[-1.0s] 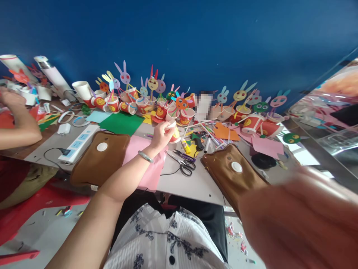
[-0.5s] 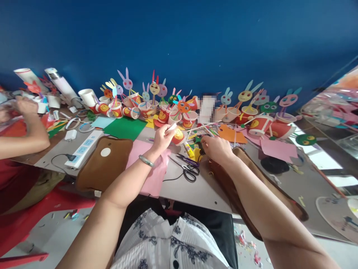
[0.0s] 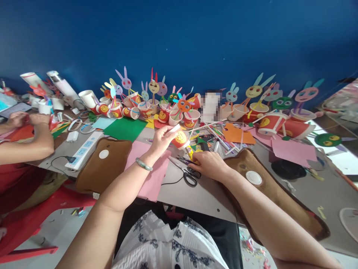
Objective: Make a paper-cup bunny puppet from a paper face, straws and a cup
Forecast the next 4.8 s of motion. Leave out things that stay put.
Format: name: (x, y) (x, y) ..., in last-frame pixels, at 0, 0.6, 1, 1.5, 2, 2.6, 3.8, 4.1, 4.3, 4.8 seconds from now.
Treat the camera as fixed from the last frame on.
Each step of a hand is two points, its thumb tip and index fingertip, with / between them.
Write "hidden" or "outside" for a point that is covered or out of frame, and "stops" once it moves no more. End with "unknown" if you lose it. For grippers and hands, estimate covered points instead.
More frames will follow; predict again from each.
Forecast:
red paper cup with gold emblem: (180, 139) (177, 131) (178, 139) (181, 150) (181, 153) (181, 152) (181, 152) (181, 153) (182, 154) (185, 154)
small dark metal snips: (189, 162) (190, 161) (189, 158) (196, 148) (198, 151) (197, 152) (199, 151) (200, 151) (199, 149) (202, 148)
left hand: (179, 132)/(178, 131) (178, 133)/(178, 134) (179, 133)/(180, 135) (187, 142)/(184, 144) (188, 142)/(185, 144) (188, 145)/(187, 146) (189, 149)/(190, 149) (189, 147)/(190, 147) (188, 145)/(189, 145) (188, 142)/(186, 143)
right hand: (190, 164)/(196, 164) (195, 164)/(194, 164) (190, 160)/(191, 164) (194, 148)/(195, 150) (193, 150)/(196, 149) (191, 151)/(194, 151) (195, 152)/(201, 156) (195, 151)/(201, 156) stops

